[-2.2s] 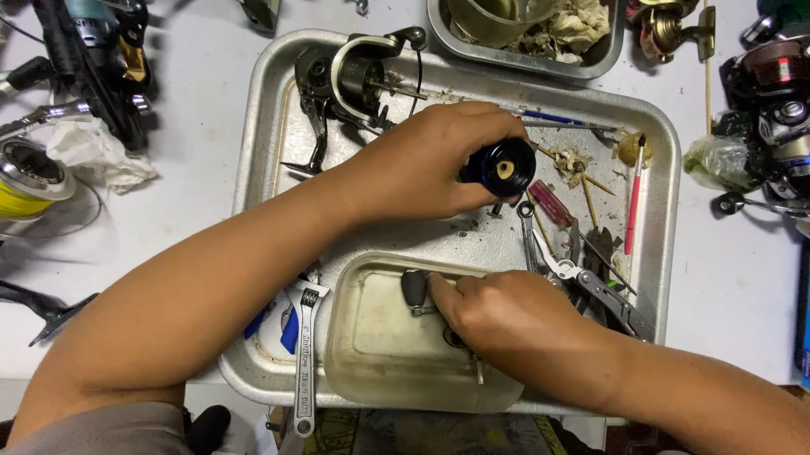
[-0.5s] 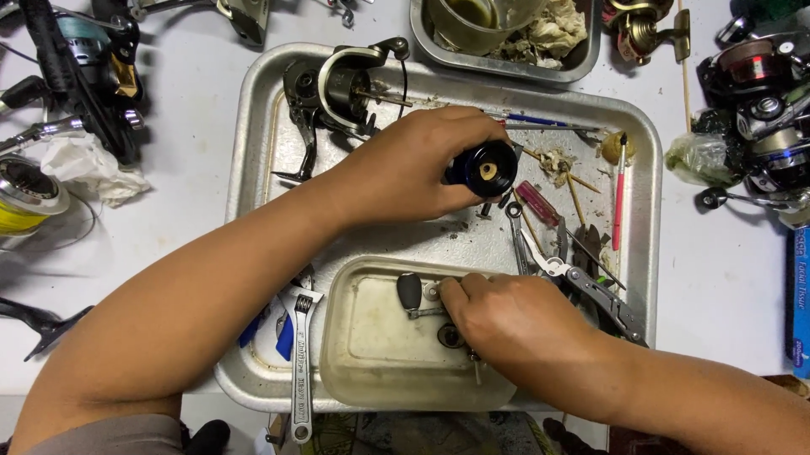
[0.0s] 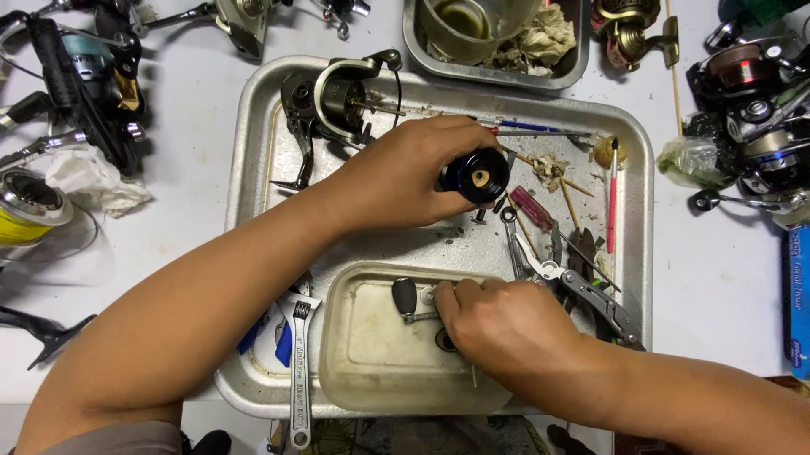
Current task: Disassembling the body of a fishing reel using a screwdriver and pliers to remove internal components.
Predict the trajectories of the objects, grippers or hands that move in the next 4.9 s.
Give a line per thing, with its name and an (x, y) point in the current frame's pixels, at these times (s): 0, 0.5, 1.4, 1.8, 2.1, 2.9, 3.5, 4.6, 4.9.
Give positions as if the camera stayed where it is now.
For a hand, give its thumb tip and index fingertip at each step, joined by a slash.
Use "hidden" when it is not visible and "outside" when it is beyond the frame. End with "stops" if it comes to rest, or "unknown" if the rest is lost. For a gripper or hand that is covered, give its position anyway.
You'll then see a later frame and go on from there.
right hand: (483, 305)/(463, 304) (474, 309)/(462, 311) (518, 381)/(475, 315) (480, 302)/(467, 310) (478, 296)/(471, 313) (484, 303)/(478, 304) (473, 286)/(463, 299) (527, 184)/(515, 192) (509, 175)/(504, 180)

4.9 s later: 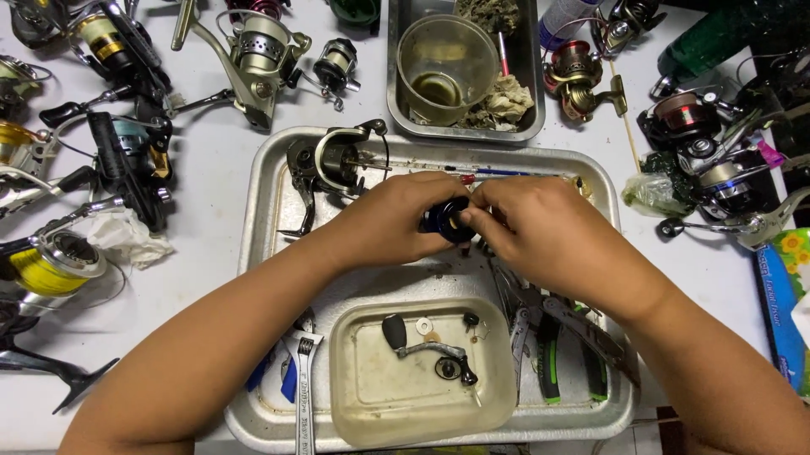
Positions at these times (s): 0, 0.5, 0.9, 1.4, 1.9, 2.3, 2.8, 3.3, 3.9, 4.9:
silver metal washer: (471, 219) (463, 216) (463, 209) (460, 211) (457, 213) (456, 213) (455, 214) hidden hidden hidden
tan felt washer: hidden hidden hidden hidden (507, 228) (492, 218) (471, 206) (457, 214) stops
left hand: (457, 244)/(472, 203) (468, 243)/(474, 193) (472, 238)/(474, 190) (470, 238)/(473, 198) stops
right hand: (479, 214)/(477, 219) (498, 196)/(505, 206) (516, 196)/(495, 191) (493, 233)/(460, 212) (516, 228)/(490, 222) (498, 250)/(486, 246) (483, 204)/(482, 187) (474, 208)/(464, 187) (521, 177)/(502, 151) (456, 342)/(433, 332)

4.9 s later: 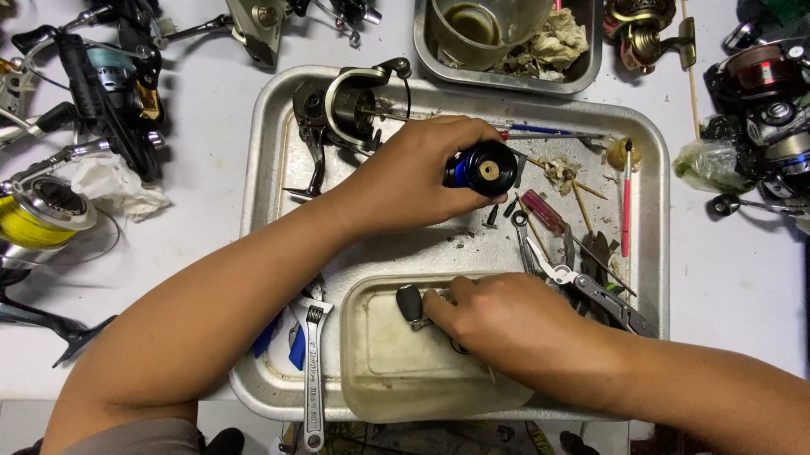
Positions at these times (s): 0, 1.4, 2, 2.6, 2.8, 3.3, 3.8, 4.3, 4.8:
right hand: (474, 316)/(450, 304) (477, 305)/(460, 306) (471, 307)/(462, 307) (473, 310)/(468, 316) (478, 309)/(471, 317) (525, 260)/(511, 252) (517, 167)/(509, 170) (498, 172)/(498, 161) (515, 184)/(504, 172)

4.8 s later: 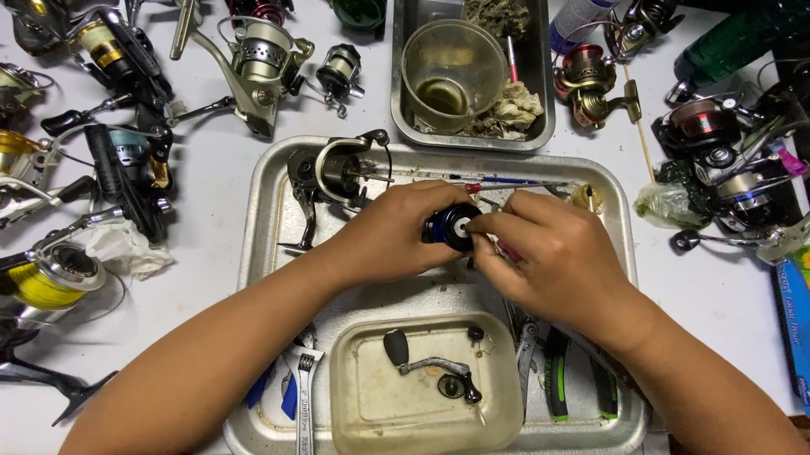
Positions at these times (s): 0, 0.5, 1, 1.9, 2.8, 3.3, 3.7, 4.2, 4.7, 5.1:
reel crank handle with black knob: (434, 361) (434, 361) (434, 361) (434, 361) (434, 361) (436, 349) (443, 347) stops
left hand: (466, 249)/(475, 212) (462, 250)/(480, 209) (470, 250)/(476, 204) (462, 249)/(474, 205) (475, 246)/(473, 202) (476, 248)/(475, 207) (469, 249)/(478, 197) (470, 246)/(473, 207) (478, 253)/(479, 201) (474, 249)/(479, 195)
right hand: (482, 234)/(472, 223) (478, 245)/(478, 236) (504, 236)/(490, 218) (484, 251)/(472, 230) (448, 386)/(468, 395) (461, 371)/(461, 389) (505, 285)/(491, 286) (476, 222)/(480, 218) (535, 186)/(506, 167) (561, 175)/(518, 145)

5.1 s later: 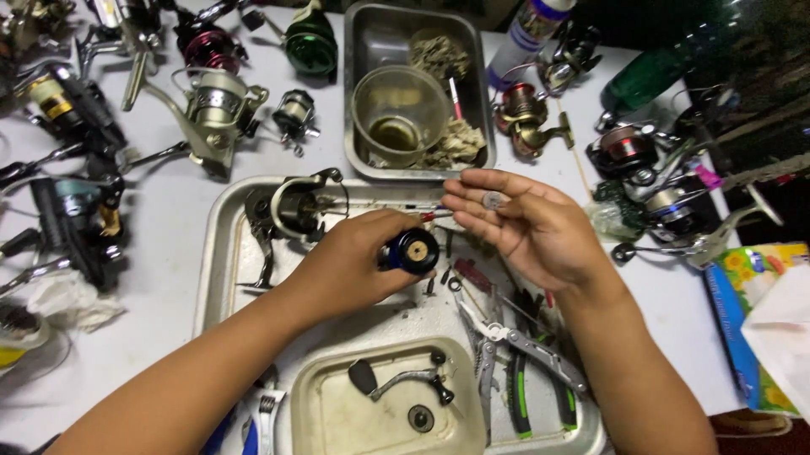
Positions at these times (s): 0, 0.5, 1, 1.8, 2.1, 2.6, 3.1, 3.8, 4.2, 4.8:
blue and black reel spool: (411, 252) (413, 250) (410, 253) (412, 253) (413, 254) (409, 247) (391, 203) (403, 230) stops
silver metal washer: (492, 200) hidden hidden (417, 252) (416, 253) (413, 245) (389, 202) (404, 229) stops
left hand: (428, 276)/(429, 225) (422, 272)/(425, 235) (424, 275)/(427, 237) (425, 277)/(430, 233) (427, 280)/(430, 232) (423, 268)/(426, 231) (413, 227)/(405, 177) (419, 262)/(431, 206) stops
right hand: (501, 202)/(461, 177) (467, 224)/(464, 210) (422, 258)/(399, 252) (428, 280)/(423, 253) (425, 280)/(422, 251) (421, 276)/(416, 245) (490, 246)/(484, 221) (462, 382)/(462, 377) (448, 364)/(455, 370) (485, 379)/(478, 380)

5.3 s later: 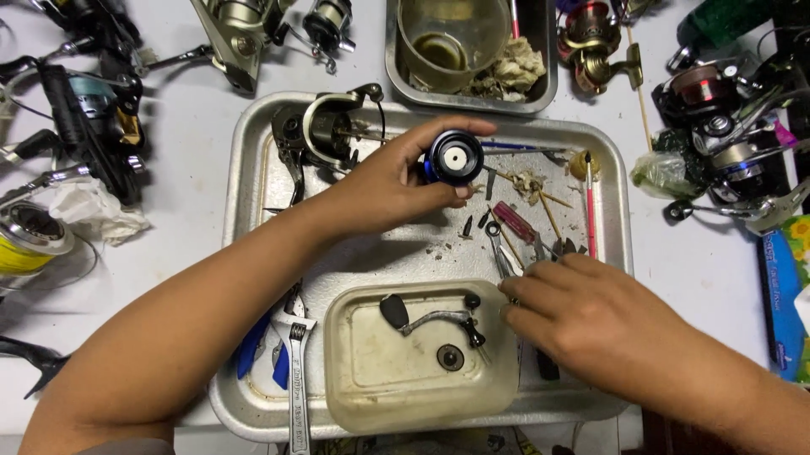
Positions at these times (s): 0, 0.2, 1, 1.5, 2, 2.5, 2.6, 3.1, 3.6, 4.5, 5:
blue and black reel spool: (453, 158) (451, 159) (457, 160) (458, 158) (457, 154) (461, 157) (463, 154) (454, 157) (459, 169) stops
silver metal washer: (456, 158) (454, 159) (461, 161) (464, 160) (461, 154) (464, 158) (467, 155) (458, 160) (470, 176) hidden hidden
left hand: (469, 198)/(491, 133) (470, 199)/(494, 133) (468, 194)/(483, 137) (463, 176)/(490, 125) (463, 167)/(490, 113) (468, 174)/(488, 113) (469, 175)/(485, 111) (466, 194)/(470, 121) (472, 210)/(466, 123) (474, 207)/(479, 126) (480, 210)/(479, 132)
right hand: (535, 318)/(513, 311) (528, 269)/(520, 261) (495, 159)/(494, 153) (480, 158)/(483, 158) (498, 157)/(489, 139) (502, 155)/(500, 139) (507, 158)/(506, 137) (500, 168)/(504, 136) (505, 168)/(495, 160) (491, 185)/(485, 167) (486, 197)/(485, 179)

